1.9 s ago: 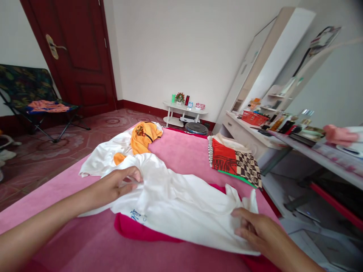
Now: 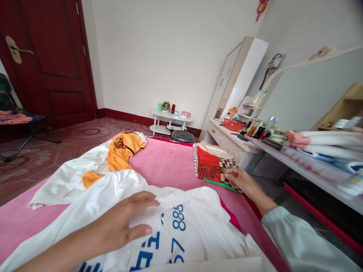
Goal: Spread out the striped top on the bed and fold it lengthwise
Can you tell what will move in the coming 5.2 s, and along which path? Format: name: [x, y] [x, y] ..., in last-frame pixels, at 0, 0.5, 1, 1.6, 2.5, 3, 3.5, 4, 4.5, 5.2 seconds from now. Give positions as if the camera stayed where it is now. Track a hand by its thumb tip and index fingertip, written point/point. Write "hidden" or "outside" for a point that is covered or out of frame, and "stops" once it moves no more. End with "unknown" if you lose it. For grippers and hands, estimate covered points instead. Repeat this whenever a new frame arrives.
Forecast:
white shirt with blue print: [159, 230] [148, 210] [115, 269] stops
brown checkered and red top: [218, 166] [215, 165] [190, 165] [160, 210] [147, 220] [153, 216] [154, 216] [117, 188] stops
green shirt: [221, 185] [221, 185] [221, 185] [221, 185] [221, 185] [215, 170] [209, 156] [134, 229] [115, 245] [130, 265]
left hand: [148, 229]/[156, 207] [162, 224]/[169, 200] [125, 181]/[125, 161] [130, 250]/[153, 224] [113, 194]/[118, 193] [156, 190]/[157, 195] [154, 184]/[156, 181] [143, 206]/[149, 183] [120, 208]/[128, 199] [113, 265]/[131, 224]
right hand: [226, 175]/[226, 176] [229, 166]/[233, 168] [182, 203]/[181, 196] [183, 178]/[180, 166] [233, 191]/[229, 188] unknown

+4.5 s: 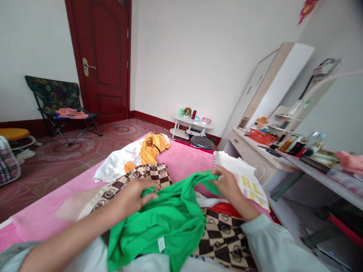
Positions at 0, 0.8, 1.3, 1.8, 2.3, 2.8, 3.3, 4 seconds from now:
white shirt with blue print: [145, 264] [145, 264] [145, 264] [145, 264] [145, 264] outside outside outside
brown checkered and red top: [142, 178] [142, 178] [142, 178] [142, 178] [142, 178] [166, 189] [160, 188] [136, 192]
green shirt: [164, 219] [181, 236] [179, 236] [179, 249] [174, 235] [166, 229] [158, 233] [173, 228]
left hand: [157, 196]/[161, 190] [153, 239]/[165, 211] [121, 222]/[128, 219] outside/[145, 240] [124, 248]/[163, 193] [133, 233]/[156, 192] [132, 235]/[152, 188] [105, 244]/[126, 208]
right hand: [212, 181]/[213, 178] [231, 237]/[221, 215] [238, 230]/[244, 234] [276, 265]/[271, 253] [239, 269]/[215, 217] outside/[223, 221] [214, 243]/[203, 201] [134, 265]/[138, 195]

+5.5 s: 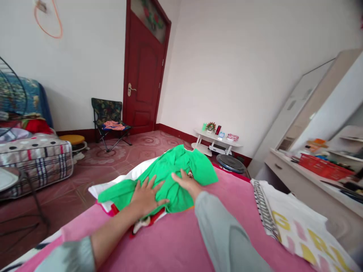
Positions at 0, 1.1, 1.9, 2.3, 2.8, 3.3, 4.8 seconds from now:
white shirt with blue print: [105, 189] [138, 190] stops
brown checkered and red top: [142, 219] [196, 177] [201, 168] stops
green shirt: [167, 178] [175, 178] [169, 187] [165, 191] stops
white shirt with yellow and pink letters: [301, 227] [301, 227] [301, 227] [301, 227] [311, 234] [291, 224] [208, 236]
left hand: [168, 195]/[164, 175] [196, 192]/[200, 188] unknown

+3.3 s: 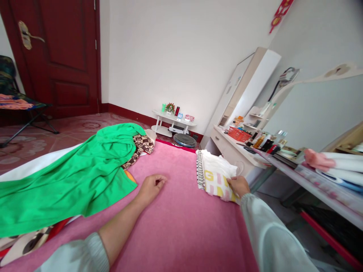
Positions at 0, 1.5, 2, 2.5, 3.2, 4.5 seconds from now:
white shirt with yellow and pink letters: [218, 176] [137, 216] [166, 211] [190, 206] [176, 197] [178, 201]
right hand: [229, 179]/[230, 182] outside unknown

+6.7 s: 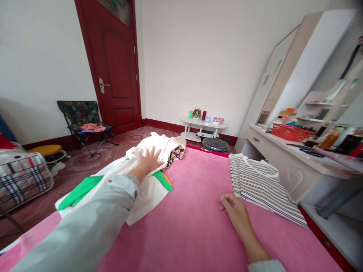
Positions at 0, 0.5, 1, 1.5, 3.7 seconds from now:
white shirt with yellow and pink letters: [142, 172] [127, 181] stops
white top with dark stripes: [261, 186] [261, 186] [252, 182] [238, 168] [176, 227]
cream top with green stripes: hidden hidden hidden [271, 195] [253, 183]
left hand: [163, 164]/[160, 152] [205, 196]/[202, 183] [204, 195]/[202, 183] [198, 180]/[193, 169] [190, 184]/[192, 182]
right hand: [220, 196]/[220, 201] [221, 196]/[222, 199] [269, 180]/[279, 185] [230, 179]/[234, 183] [260, 179]/[267, 182]

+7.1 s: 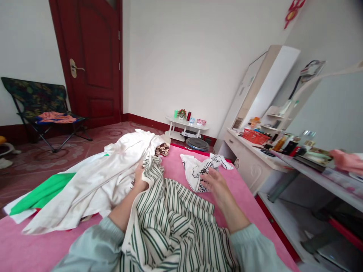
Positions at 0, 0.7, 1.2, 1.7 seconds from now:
white top with black print: [201, 169] [183, 177] [182, 180] [199, 190]
right hand: [203, 173]/[207, 169] [185, 182]/[185, 182] [197, 181]/[197, 178] [267, 178]/[266, 175]

